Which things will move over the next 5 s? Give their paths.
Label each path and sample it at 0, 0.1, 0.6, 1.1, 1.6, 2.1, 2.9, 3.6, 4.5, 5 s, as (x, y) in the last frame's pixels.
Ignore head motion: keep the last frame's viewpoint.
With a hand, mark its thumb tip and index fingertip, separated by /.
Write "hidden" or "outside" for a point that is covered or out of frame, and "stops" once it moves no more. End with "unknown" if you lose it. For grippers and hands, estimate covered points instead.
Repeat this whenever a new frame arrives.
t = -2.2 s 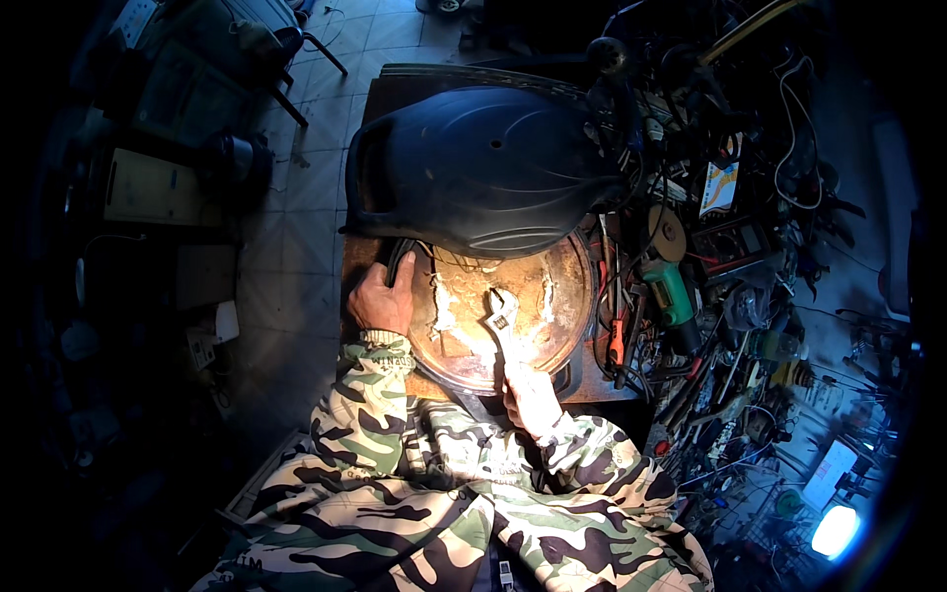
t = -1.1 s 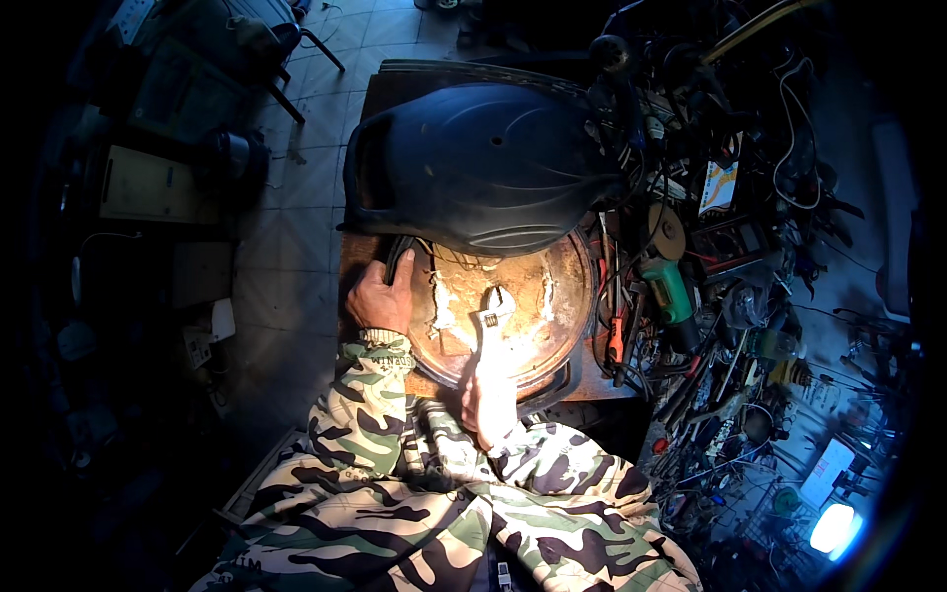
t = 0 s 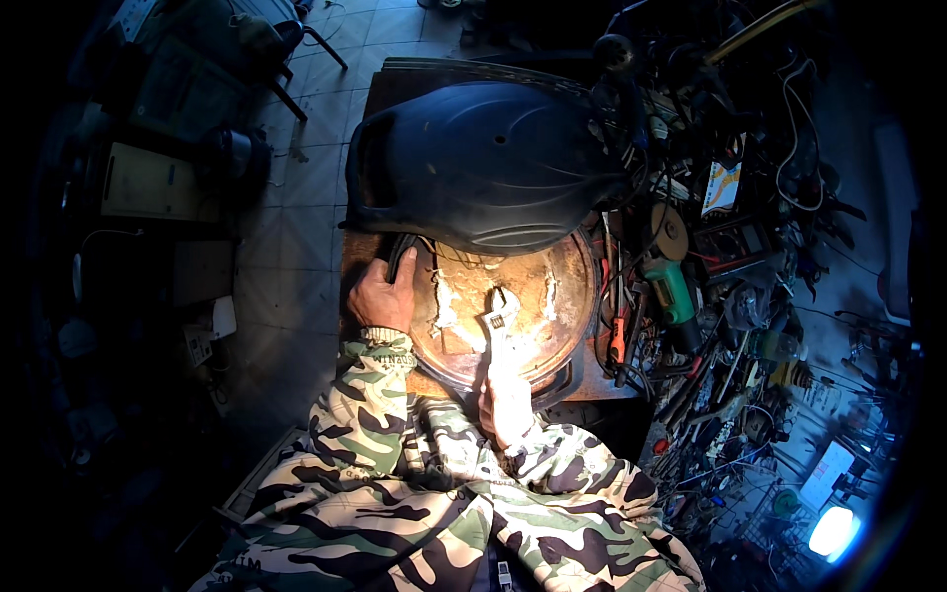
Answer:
silver adjustable wrench: (497, 337) (496, 337) (494, 335) (513, 336) (486, 335) (498, 336) (483, 335) (544, 320) (516, 379) (524, 375)
right hand: (491, 370)/(488, 391) (487, 368)/(480, 390) (485, 366)/(479, 386) (515, 365)/(512, 385) (472, 363)/(461, 381) (493, 366)/(488, 387) (470, 362)/(459, 380) (554, 338)/(574, 345) (522, 399)/(523, 416) (526, 396)/(522, 414)

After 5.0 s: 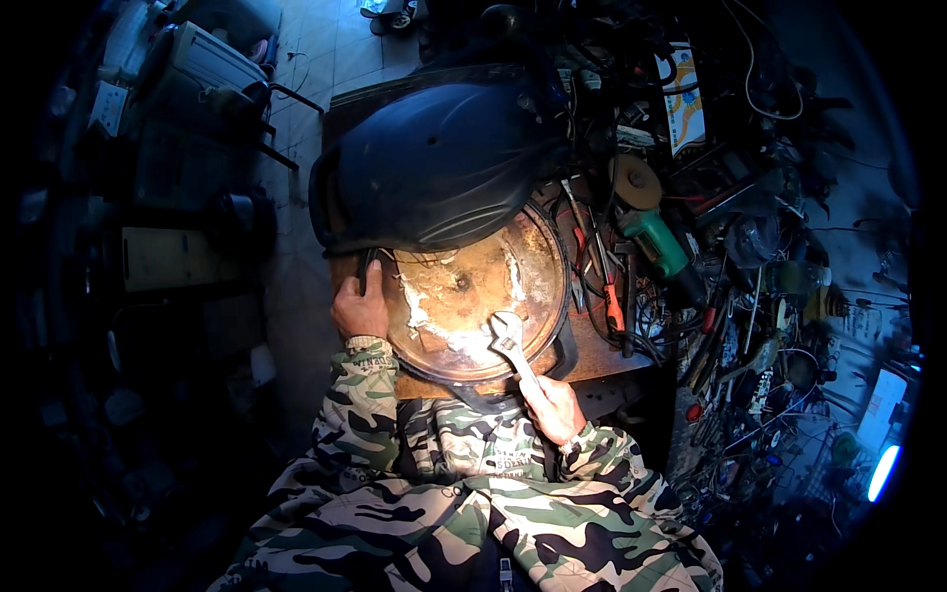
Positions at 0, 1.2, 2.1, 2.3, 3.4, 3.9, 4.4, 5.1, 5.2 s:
silver adjustable wrench: (519, 361) (582, 360) (584, 347) (585, 345) (593, 346) (593, 347) (600, 363) (586, 370) (583, 370)
left hand: (376, 262)/(364, 291) (373, 261)/(360, 294) (373, 258)/(363, 293) (374, 258)/(365, 290) (365, 261)/(366, 286) (368, 261)/(369, 286) (361, 260)/(362, 281) (353, 256)/(350, 271) (353, 255)/(351, 270)
right hand: (524, 383)/(525, 401) (588, 373)/(588, 391) (579, 365)/(597, 368) (580, 365)/(598, 366) (586, 364)/(600, 360) (587, 364)/(599, 355) (595, 374)/(605, 381) (581, 380)/(587, 386) (579, 379)/(586, 387)

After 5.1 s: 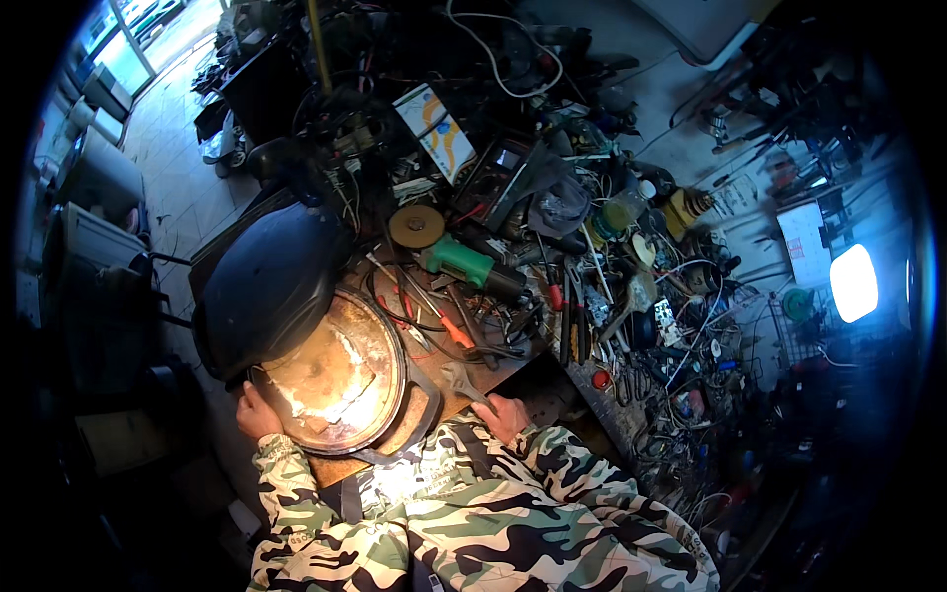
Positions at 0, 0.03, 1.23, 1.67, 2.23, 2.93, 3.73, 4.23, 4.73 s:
silver adjustable wrench: (475, 395) (475, 397) (463, 390) (437, 395) (415, 405) (410, 405) (410, 389) (398, 390) (396, 389)
black plastic appliance cover: (269, 289) (269, 289) (269, 289) (269, 289) (273, 287) (253, 310) (200, 301) stops
left hand: (246, 384)/(253, 397) (246, 383)/(253, 396) (246, 381)/(255, 397) (249, 396)/(255, 411) (251, 376)/(238, 355) (216, 396)/(201, 388) (169, 378)/(177, 381) (171, 382)/(181, 388) (170, 386)/(180, 391)
right hand: (473, 406)/(487, 408) (472, 406)/(487, 409) (467, 404)/(486, 403) (456, 393)/(467, 386) (441, 395)/(459, 382) (438, 394)/(458, 382) (439, 391)/(458, 380) (438, 386)/(460, 382) (417, 393)/(432, 385)

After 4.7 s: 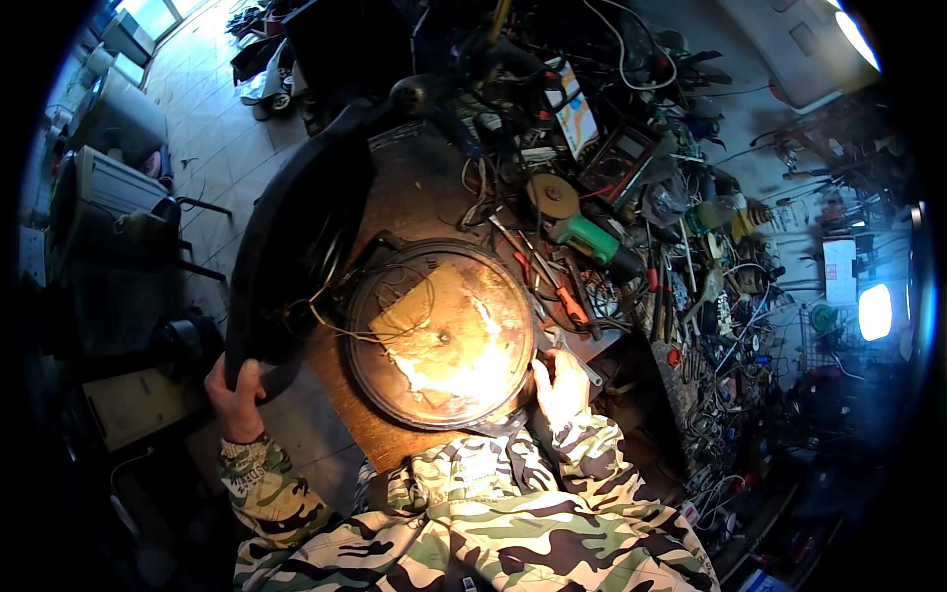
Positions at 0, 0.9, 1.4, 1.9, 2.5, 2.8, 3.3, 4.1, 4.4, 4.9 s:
silver adjustable wrench: (574, 360) (550, 346) stops
black plastic appliance cover: (296, 249) (288, 246) (295, 241) (296, 237) (281, 248) stops
red-handled pliers: (653, 277) (653, 277) (642, 272) (569, 331) (343, 360) (337, 356) (339, 357) (344, 352) stops
left hand: (249, 362)/(255, 365) (224, 359)/(219, 340) (236, 345)/(215, 322) (272, 329)/(254, 285) (258, 338)/(256, 317) stops
right hand: (538, 362)/(550, 353) (638, 311)/(642, 314) (635, 277)/(642, 270) (565, 338)/(562, 330) (345, 369)/(349, 358) (343, 364)/(346, 356) (341, 366)/(347, 360) (348, 363)/(350, 353) (347, 360)/(347, 351) (344, 355)/(348, 346)

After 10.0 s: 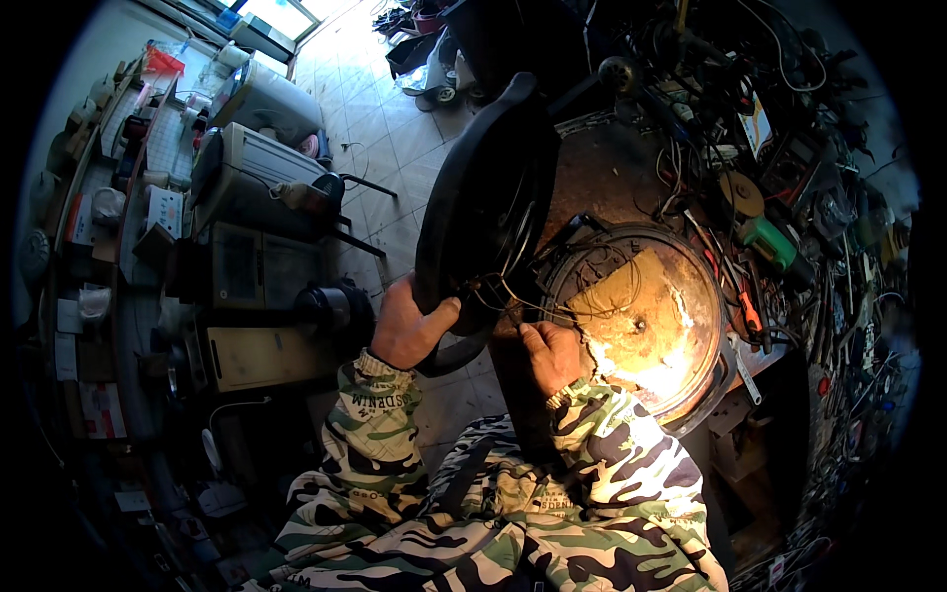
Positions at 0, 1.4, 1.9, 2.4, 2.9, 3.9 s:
red-handled pliers: (525, 324) (500, 295) stops
right hand: (525, 329)/(530, 337) (486, 300)/(489, 287) (487, 299)/(492, 289) (487, 294)/(491, 286) (489, 302)/(498, 296) (475, 299)/(481, 290)

